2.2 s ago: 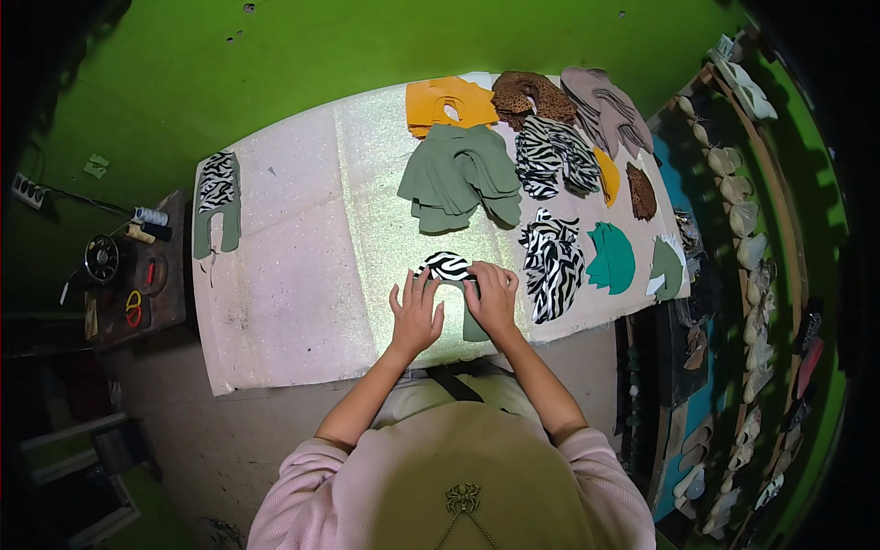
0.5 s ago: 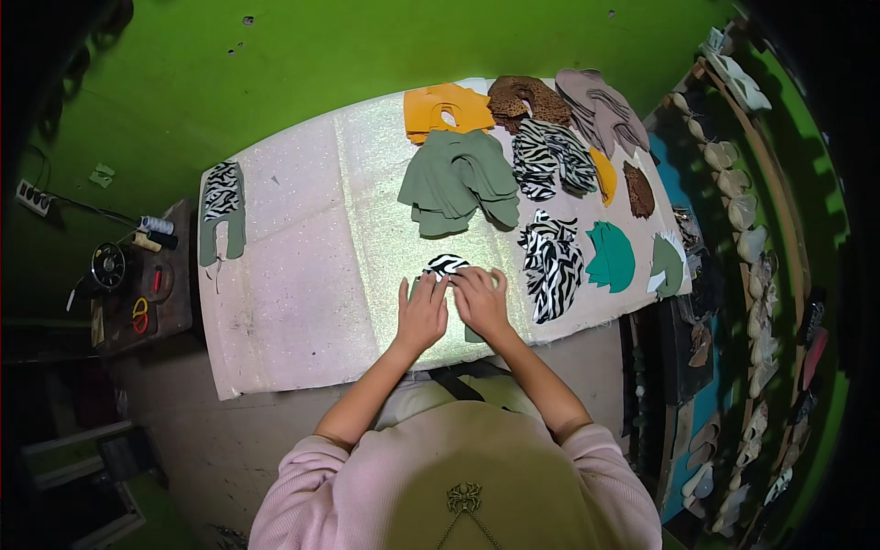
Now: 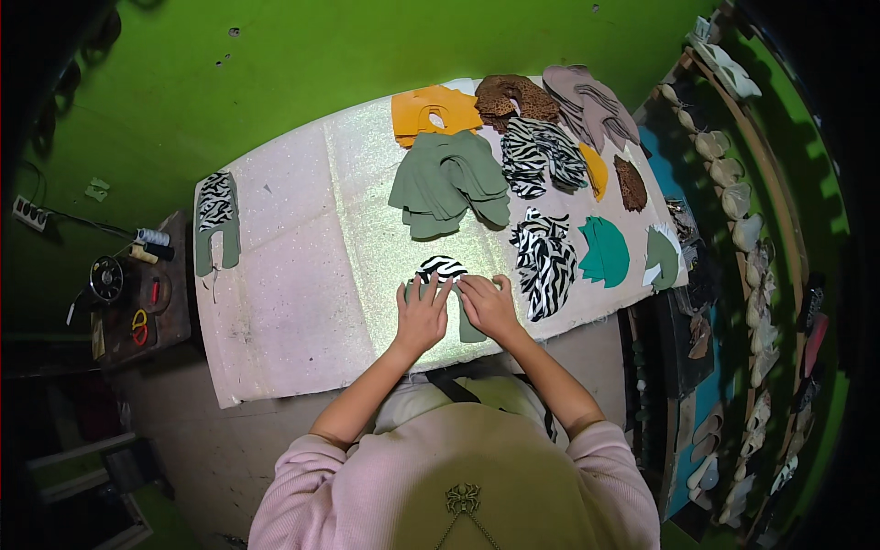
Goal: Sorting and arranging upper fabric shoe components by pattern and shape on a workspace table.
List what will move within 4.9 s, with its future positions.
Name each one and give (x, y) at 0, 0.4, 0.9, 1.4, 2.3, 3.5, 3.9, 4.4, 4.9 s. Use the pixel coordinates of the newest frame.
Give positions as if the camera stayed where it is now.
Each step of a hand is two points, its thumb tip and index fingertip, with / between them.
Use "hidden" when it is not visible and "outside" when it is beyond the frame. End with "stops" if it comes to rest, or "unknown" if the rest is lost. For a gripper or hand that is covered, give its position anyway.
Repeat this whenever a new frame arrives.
left hand: (442, 305)/(445, 279) (444, 305)/(449, 278) (444, 307)/(450, 279) (442, 312)/(440, 277) (415, 324)/(425, 286) (410, 298)/(415, 274) (409, 288)/(397, 283) (413, 283)/(402, 286) (414, 285)/(405, 286)
right hand: (463, 298)/(461, 284) (470, 321)/(466, 306) (472, 346)/(469, 333) unknown

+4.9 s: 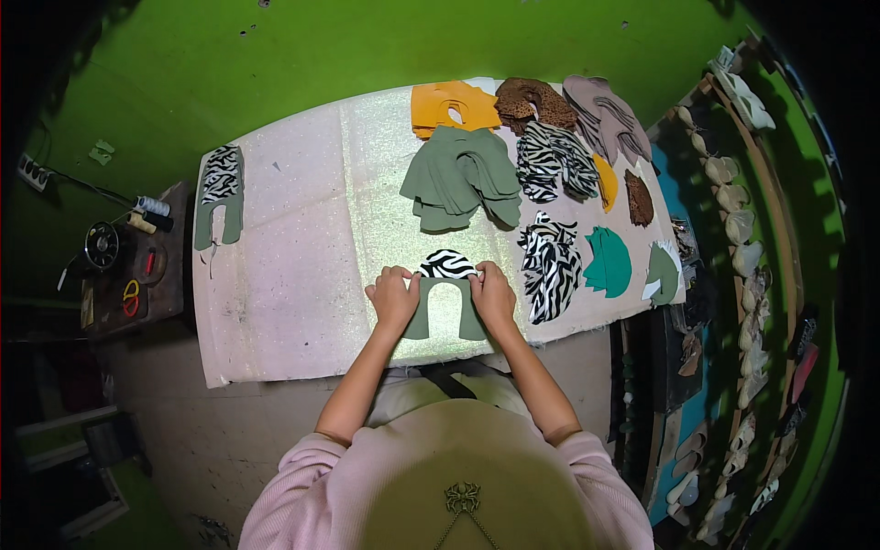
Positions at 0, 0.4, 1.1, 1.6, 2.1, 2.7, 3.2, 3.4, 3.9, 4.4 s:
green fabric shoe upper with zebra-print toe cap: (445, 278) (443, 275) (364, 267) (277, 270) (231, 255) (231, 220) (236, 216) stops
left hand: (417, 277)/(407, 278) (414, 272)/(409, 274) (336, 269)/(337, 268) (259, 278)/(260, 278) (219, 258)/(221, 258) (221, 221)/(223, 222) (226, 218)/(227, 219) (224, 218)/(225, 219) (222, 219)/(221, 217) (226, 220)/(232, 208)
right hand: (471, 278)/(479, 269) (472, 273)/(477, 272) (395, 259)/(400, 260) (303, 255)/(309, 256) (252, 243)/(253, 233) (250, 211)/(246, 201) (256, 207)/(253, 199) (256, 206)/(253, 196) (254, 208)/(252, 198) (255, 216)/(253, 199)

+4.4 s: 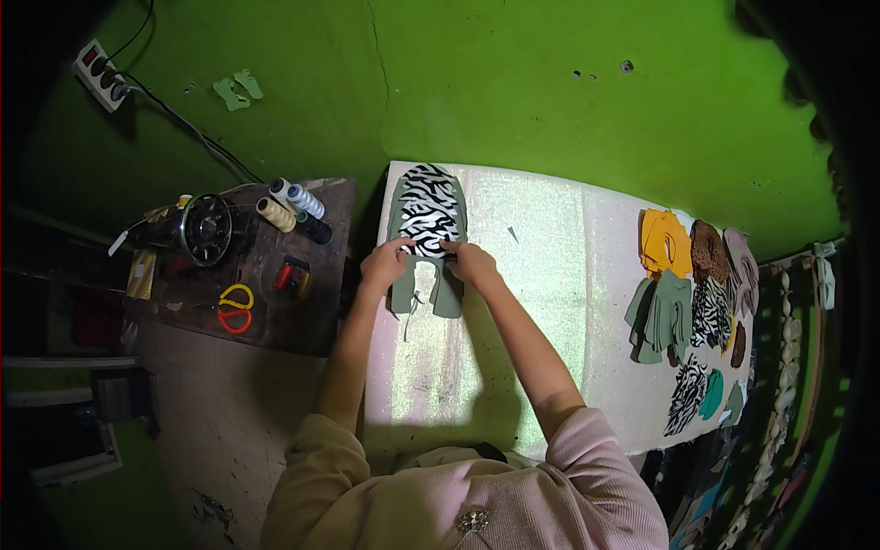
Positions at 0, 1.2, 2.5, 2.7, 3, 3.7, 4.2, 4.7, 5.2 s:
green U-shaped fabric piece: hidden hidden (664, 285) (664, 285) (660, 285) (661, 309) (670, 323) (680, 354) (660, 399)
left hand: (404, 258)/(411, 244) (490, 334)/(490, 333) (641, 321)/(644, 291) (633, 317)/(638, 280) (631, 320)/(637, 284) (641, 317)/(646, 305) (653, 321)/(657, 312) (657, 363)/(674, 353) (637, 396)/(642, 388)
right hand: (446, 266)/(441, 243) (518, 340)/(518, 335) (673, 325)/(672, 319) (668, 311)/(668, 301) (657, 298)/(664, 271) (664, 306)/(672, 297) (670, 337)/(678, 327) (666, 382)/(676, 374) (663, 406)/(670, 401)

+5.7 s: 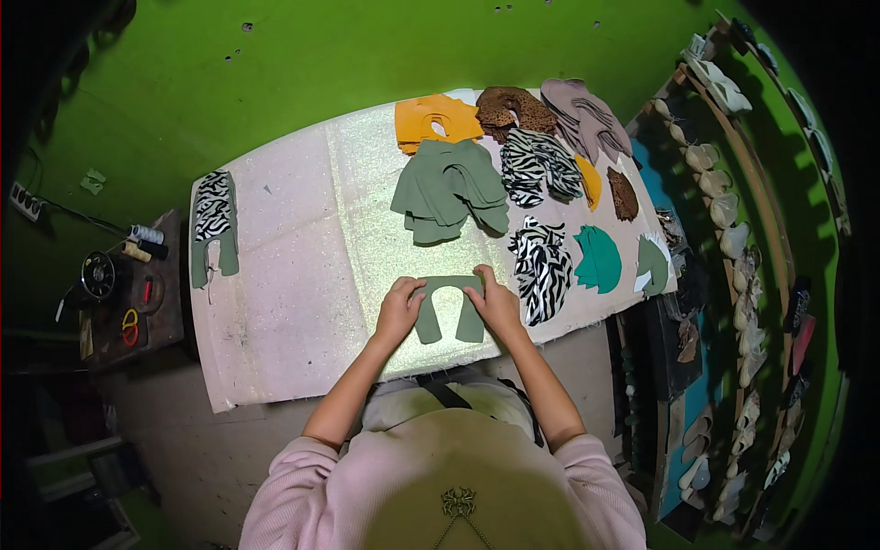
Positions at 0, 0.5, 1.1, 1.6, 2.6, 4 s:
left hand: (424, 294)/(425, 281) (435, 299)/(434, 284) (520, 305)/(533, 288) (520, 306)/(537, 286) (507, 305)/(536, 282) (514, 308)/(537, 284)
right hand: (466, 289)/(478, 271) (474, 296)/(481, 283) (541, 301)/(560, 290) (533, 299)/(561, 285) (533, 296)/(554, 281) (549, 307)/(563, 285)

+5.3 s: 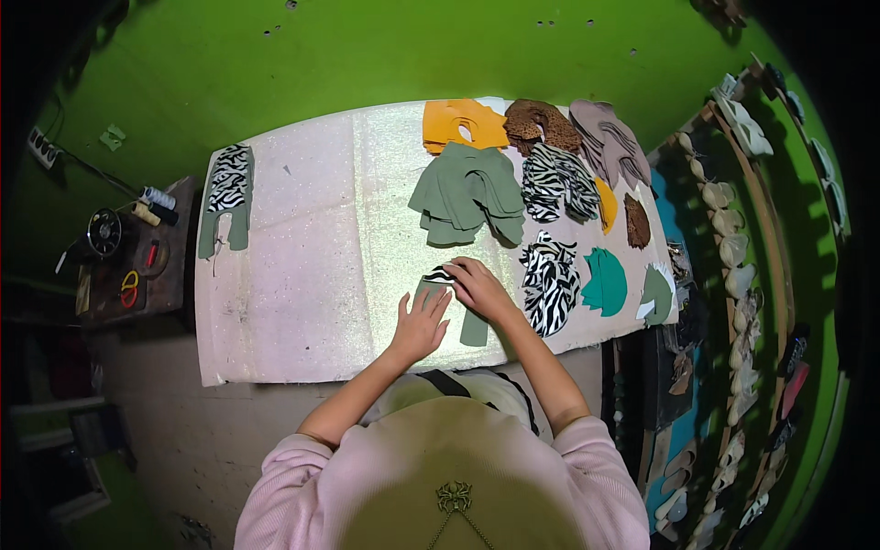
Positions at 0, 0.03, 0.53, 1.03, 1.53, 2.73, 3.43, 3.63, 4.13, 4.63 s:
left hand: (443, 323)/(447, 295) (443, 323)/(447, 295) (434, 321)/(438, 292) (425, 320)/(435, 292) (436, 318)/(436, 292) (433, 319)/(435, 291) (440, 315)/(439, 284) (444, 314)/(442, 280) stops
right hand: (456, 285)/(448, 267) (456, 284)/(448, 267) (457, 282)/(449, 264) (453, 284)/(448, 268) (456, 286)/(447, 270) (454, 285)/(443, 270) (453, 284)/(440, 269) (453, 281)/(444, 263) (459, 267)/(454, 257) (460, 265)/(455, 256)

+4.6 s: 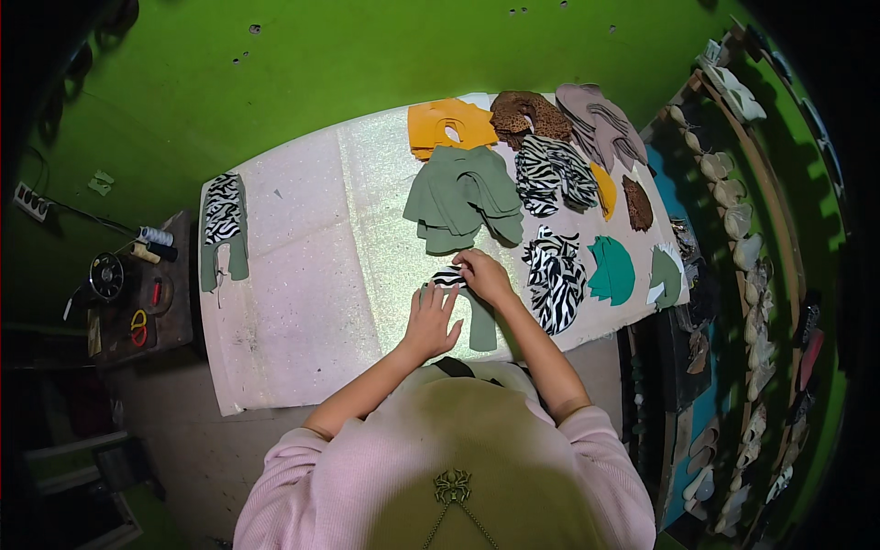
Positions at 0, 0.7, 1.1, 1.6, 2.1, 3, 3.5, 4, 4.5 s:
left hand: (459, 321)/(453, 285) (462, 323)/(467, 291) (462, 323)/(466, 291) (462, 325)/(464, 290) (456, 318)/(454, 284) (439, 313)/(432, 276) (449, 316)/(458, 281) (448, 312)/(457, 281) (436, 318)/(436, 281)
right hand: (463, 270)/(458, 261) (471, 276)/(469, 266) (475, 282)/(473, 270) (478, 282)/(471, 271) (465, 280)/(459, 260) (467, 308)/(468, 280) (470, 322)/(470, 290) (464, 330)/(463, 294) (444, 313)/(442, 281)

